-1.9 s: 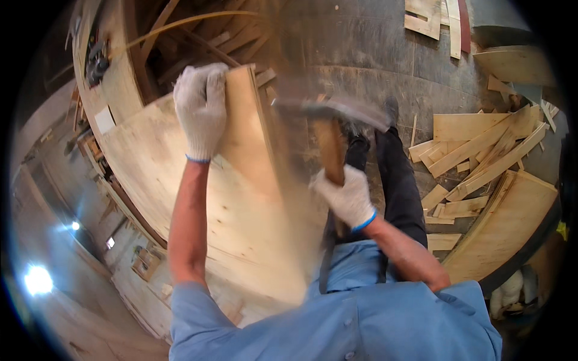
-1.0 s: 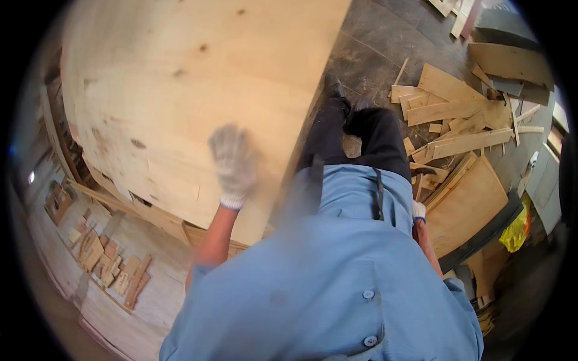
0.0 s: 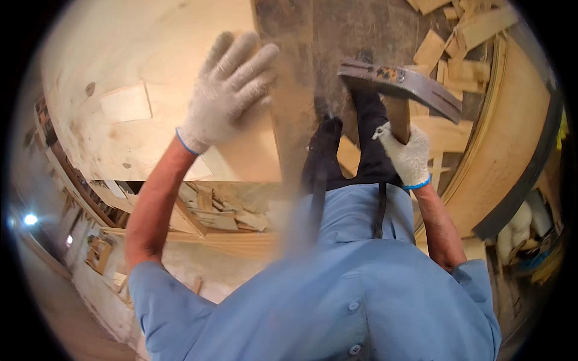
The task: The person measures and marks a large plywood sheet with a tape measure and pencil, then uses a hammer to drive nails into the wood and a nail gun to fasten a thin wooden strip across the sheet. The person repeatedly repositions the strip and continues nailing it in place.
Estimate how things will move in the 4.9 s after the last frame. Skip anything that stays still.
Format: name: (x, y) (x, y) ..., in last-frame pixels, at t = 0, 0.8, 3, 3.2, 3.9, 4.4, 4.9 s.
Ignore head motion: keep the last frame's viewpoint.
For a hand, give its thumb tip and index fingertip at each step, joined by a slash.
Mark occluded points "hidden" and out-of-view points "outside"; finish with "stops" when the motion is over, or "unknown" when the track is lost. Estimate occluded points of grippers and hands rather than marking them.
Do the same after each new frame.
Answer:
claw hammer with wooden handle: (398, 113) (312, 175) hidden hidden hidden hidden hidden
right hand: (382, 131)/(385, 125) (303, 188)/(305, 176) unknown

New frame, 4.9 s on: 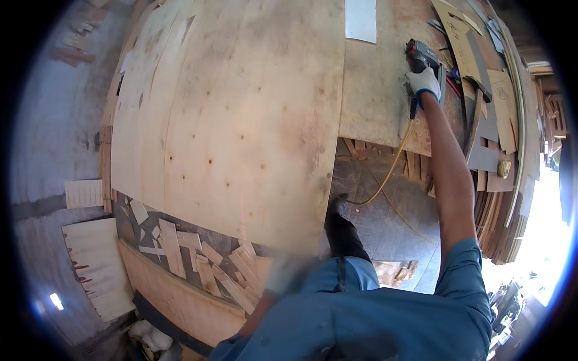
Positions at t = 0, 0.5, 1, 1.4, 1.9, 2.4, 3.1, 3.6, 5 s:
gray pneumatic nail gun: (423, 72) (408, 196) (351, 210) (347, 207) (330, 252) (242, 249) (165, 222) hidden (228, 237)
left hand: (299, 263)/(304, 253) (305, 253)/(309, 243) (288, 247)/(293, 240) (292, 253)/(291, 244) (280, 246)/(290, 240) (160, 212)/(170, 205) (114, 179)/(115, 178) (117, 178)/(121, 174) (137, 207)/(142, 206)
right hand: (408, 73)/(422, 75) (404, 199)/(403, 189) (357, 205)/(345, 204) (352, 202)/(341, 202) (341, 227)/(331, 226) (260, 228)/(251, 226) (181, 190)/(178, 194) (186, 181)/(183, 183) (252, 230)/(247, 229)

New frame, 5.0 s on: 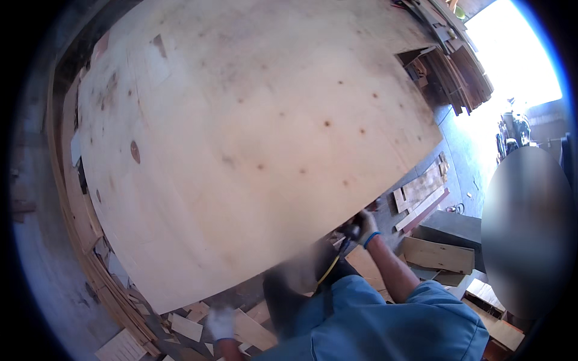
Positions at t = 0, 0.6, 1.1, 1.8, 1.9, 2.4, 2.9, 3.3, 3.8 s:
gray pneumatic nail gun: (350, 230) (454, 193) (475, 147) (429, 29) (426, 31) (426, 36) (430, 34) (424, 12) (429, 18)
large plywood sheet: (235, 135) (235, 135) (235, 135) (235, 135) (235, 135) (243, 128) (248, 126) stops
left hand: (210, 309)/(215, 304) (292, 238)/(303, 231) (375, 219)/(372, 211) (420, 156)/(413, 154) (419, 158)/(411, 157) (426, 156)/(416, 153) (434, 175)/(423, 168) (441, 177)/(428, 173) (464, 206)/(452, 200)
right hand: (358, 206)/(353, 210) (457, 179)/(454, 183) (465, 140)/(462, 143) (411, 39)/(410, 36) (409, 42)/(407, 37) (413, 49)/(407, 38) (422, 49)/(412, 37) (390, 21)/(390, 18) (376, 3)/(360, 8)

